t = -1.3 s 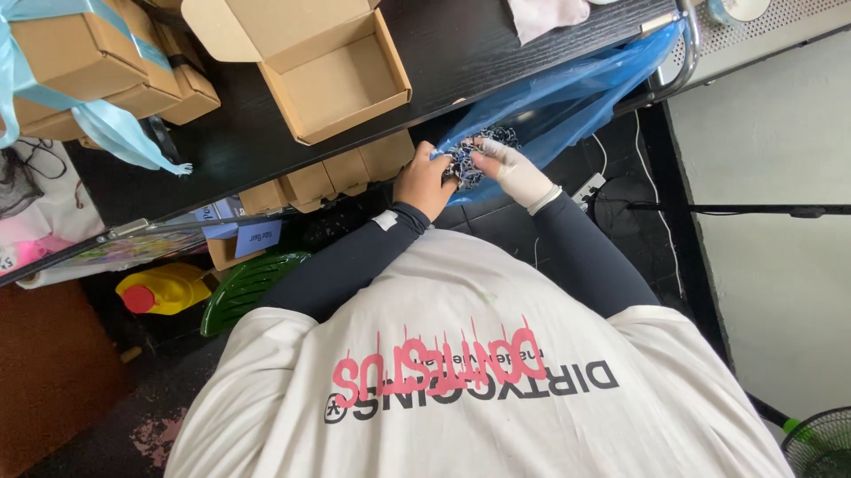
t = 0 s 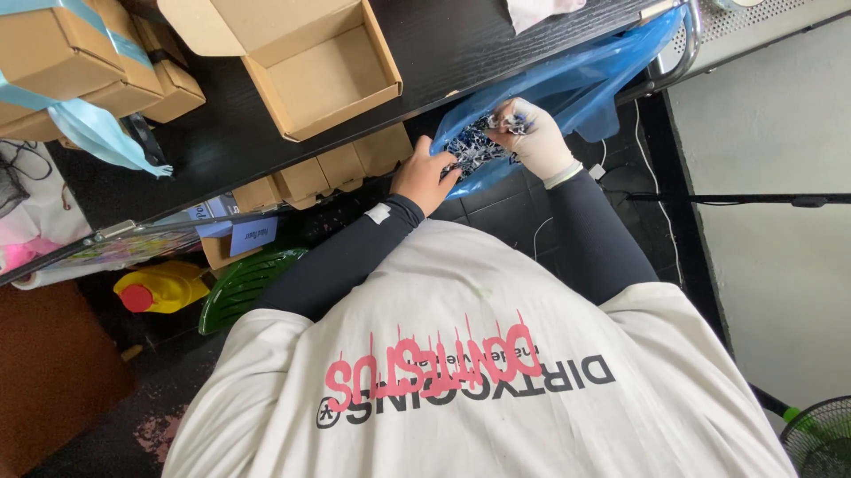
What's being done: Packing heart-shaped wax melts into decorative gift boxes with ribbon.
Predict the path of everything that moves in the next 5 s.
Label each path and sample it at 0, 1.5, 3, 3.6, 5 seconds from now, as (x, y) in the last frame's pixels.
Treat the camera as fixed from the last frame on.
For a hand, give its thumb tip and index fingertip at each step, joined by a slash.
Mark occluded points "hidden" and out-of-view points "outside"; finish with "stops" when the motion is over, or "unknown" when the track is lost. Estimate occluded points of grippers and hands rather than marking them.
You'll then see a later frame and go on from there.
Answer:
bunch of dark blue and white shredded paper: (505, 127) (527, 124) (497, 141) (585, 100) (392, 140)
left hand: (459, 173)/(453, 163) (459, 174)/(453, 168) (458, 175)/(449, 175) (455, 173)/(447, 171) (369, 116)/(416, 76)
right hand: (488, 137)/(501, 129) (555, 97)/(539, 102) (505, 135)/(491, 126) (588, 96)/(582, 86) (388, 198)/(391, 165)

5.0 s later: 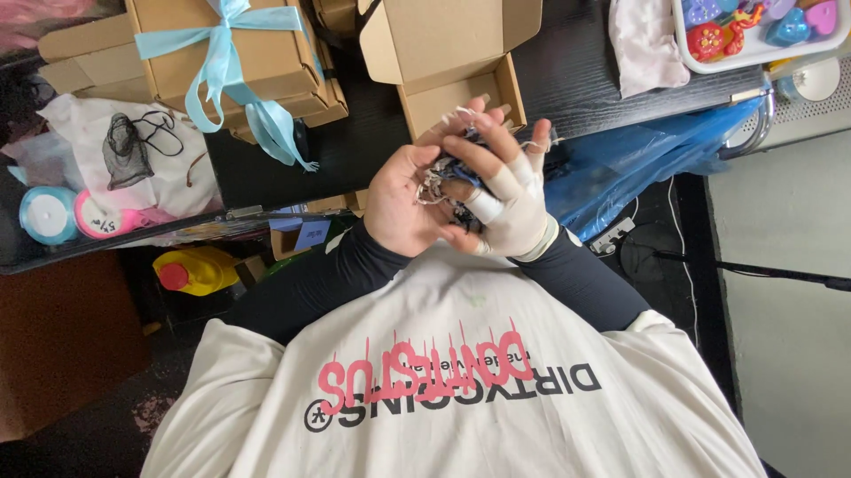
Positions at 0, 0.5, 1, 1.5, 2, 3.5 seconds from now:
bunch of dark blue and white shredded paper: (452, 166) (451, 172) (457, 177) (440, 144) (422, 108) (425, 110)
left hand: (435, 142)/(483, 113) (437, 142)/(468, 137) (442, 138)/(486, 121) (466, 167)/(476, 107) (445, 118)/(439, 41) (434, 168)/(409, 138)
right hand: (438, 218)/(450, 189) (441, 163)/(434, 136) (442, 141)/(427, 111) (429, 222)/(421, 113) (461, 163)/(473, 132) (443, 185)/(450, 133)

